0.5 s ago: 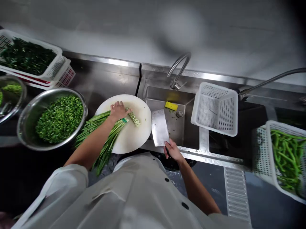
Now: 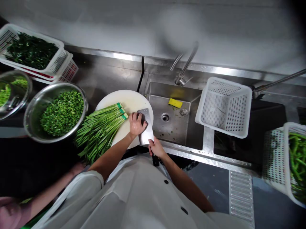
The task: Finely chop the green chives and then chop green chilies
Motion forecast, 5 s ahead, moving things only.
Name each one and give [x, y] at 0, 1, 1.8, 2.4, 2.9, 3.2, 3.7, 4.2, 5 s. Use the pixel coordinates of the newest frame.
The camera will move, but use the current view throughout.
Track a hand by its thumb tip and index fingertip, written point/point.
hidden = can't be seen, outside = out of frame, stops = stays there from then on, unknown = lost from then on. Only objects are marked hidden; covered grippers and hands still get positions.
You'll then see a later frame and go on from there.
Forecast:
bunch of green chives: [101, 129] [101, 129] [95, 133] [98, 130] stops
steel cleaver with dark handle: [146, 130] [180, 210] [172, 163] [144, 127] [140, 121] [139, 114] [140, 114] [135, 108] [118, 103]
green tape band: [119, 106] [119, 106] [119, 111] [122, 114] [120, 114] stops
green tape band: [121, 111] [121, 111] [121, 119] [119, 121] [115, 122] stops
green tape band: [124, 117] [124, 117] [124, 123] [123, 127] [118, 128] stops
left hand: [146, 122]/[141, 114] [192, 192]/[193, 190] [124, 131]/[117, 118] [126, 132]/[121, 112] stops
right hand: [147, 139]/[149, 141] [173, 219]/[172, 218] [176, 183]/[175, 179] [166, 132]/[168, 132] [159, 117]/[160, 116] [161, 112]/[165, 111] [158, 110]/[162, 107] [151, 104]/[155, 102] [128, 111]/[126, 110]

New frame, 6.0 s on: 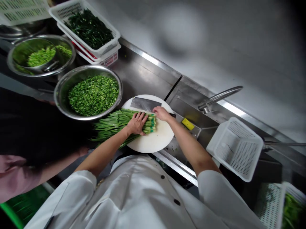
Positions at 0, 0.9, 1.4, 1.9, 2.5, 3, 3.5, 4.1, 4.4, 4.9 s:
green tape band: [152, 129] [152, 129] [152, 129] [152, 129] [152, 129] [152, 129] [152, 129] [155, 136] [163, 136] [170, 149]
right hand: [157, 113]/[153, 112] [154, 113]/[151, 114] [156, 115]/[151, 116] [161, 120]/[161, 123] [156, 125]/[152, 124] [155, 120]/[154, 122] [171, 132]/[172, 136] [157, 136]/[151, 135] [166, 134]/[164, 132] [168, 124]/[168, 122]

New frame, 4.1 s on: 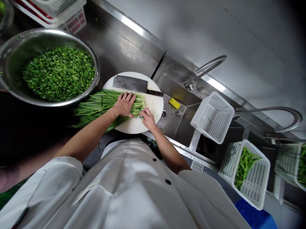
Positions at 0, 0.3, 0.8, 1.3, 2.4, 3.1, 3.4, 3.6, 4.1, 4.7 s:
steel cleaver with dark handle: [132, 85] [132, 85] [132, 85] [132, 85] [132, 85] [159, 90] [155, 99] [150, 102] [152, 101] [149, 98]
green tape band: [142, 116] [150, 116] [158, 127] [166, 138] hidden hidden hidden hidden hidden hidden
left hand: [134, 117]/[135, 95] [134, 118]/[135, 95] [134, 117]/[135, 95] [134, 115]/[134, 94] [134, 119]/[135, 96] [138, 111]/[136, 90] [139, 112]/[136, 89] [139, 111]/[136, 88] [139, 113]/[136, 91] [139, 113]/[137, 92]
right hand: [144, 117]/[139, 117] [154, 114]/[152, 113] [155, 104]/[155, 102] [162, 138]/[163, 139] [152, 101]/[150, 95] [162, 111]/[162, 104] [159, 121]/[158, 114] [156, 122]/[154, 116] [157, 124]/[156, 121] [156, 117]/[155, 114]

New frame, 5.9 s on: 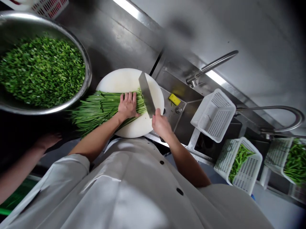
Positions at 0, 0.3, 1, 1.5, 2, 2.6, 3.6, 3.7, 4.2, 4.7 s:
steel cleaver with dark handle: [147, 95] [147, 102] [145, 103] [141, 95] [140, 94] [142, 95] [149, 102] [150, 107] [142, 107] [143, 99]
left hand: [140, 114]/[135, 92] [140, 114]/[135, 92] [140, 114]/[133, 92] [137, 113]/[130, 87] [133, 123]/[131, 98] [132, 114]/[128, 94] [133, 116]/[131, 95] stops
right hand: [153, 117]/[154, 114] [156, 121]/[155, 118] [156, 123]/[155, 119] [148, 116]/[149, 113] [147, 116]/[148, 112] [148, 115]/[149, 110] [156, 123]/[157, 118] [157, 128]/[157, 123] [153, 126]/[151, 122] [151, 121]/[151, 117]

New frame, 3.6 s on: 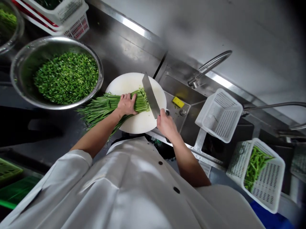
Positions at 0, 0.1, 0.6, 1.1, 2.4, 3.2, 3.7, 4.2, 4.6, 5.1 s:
steel cleaver with dark handle: [151, 96] [151, 100] [145, 102] [147, 95] [144, 104] [139, 93] [142, 104] [138, 95] [138, 95] [139, 98]
left hand: [137, 114]/[135, 95] [136, 115]/[135, 96] [137, 115]/[135, 96] [137, 115]/[134, 95] [137, 115]/[134, 96] [137, 114]/[134, 96] [136, 115]/[133, 96] [134, 118]/[131, 96] [130, 114]/[126, 95] [131, 116]/[127, 96]
right hand: [158, 117]/[159, 114] [159, 122]/[159, 118] [155, 120]/[153, 116] [153, 116]/[154, 113] [154, 123]/[153, 121] [146, 113]/[148, 110] [151, 122]/[151, 119] [144, 114]/[146, 111] stops

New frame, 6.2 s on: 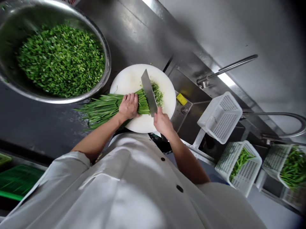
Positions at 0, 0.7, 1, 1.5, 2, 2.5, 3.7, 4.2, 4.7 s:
steel cleaver with dark handle: [149, 93] [149, 94] [149, 104] [150, 101] [143, 91] [147, 95] [145, 102] [146, 92] [138, 89]
left hand: [139, 115]/[137, 94] [139, 115]/[137, 94] [140, 115]/[137, 94] [139, 114]/[135, 94] [139, 116]/[135, 93] [136, 117]/[134, 93] stops
right hand: [155, 116]/[156, 111] [155, 117]/[156, 113] [156, 124]/[156, 120] [159, 125]/[160, 120] [148, 113]/[149, 110] [154, 119]/[155, 113] [156, 123]/[155, 118] [153, 117]/[154, 111] [145, 110]/[146, 107]

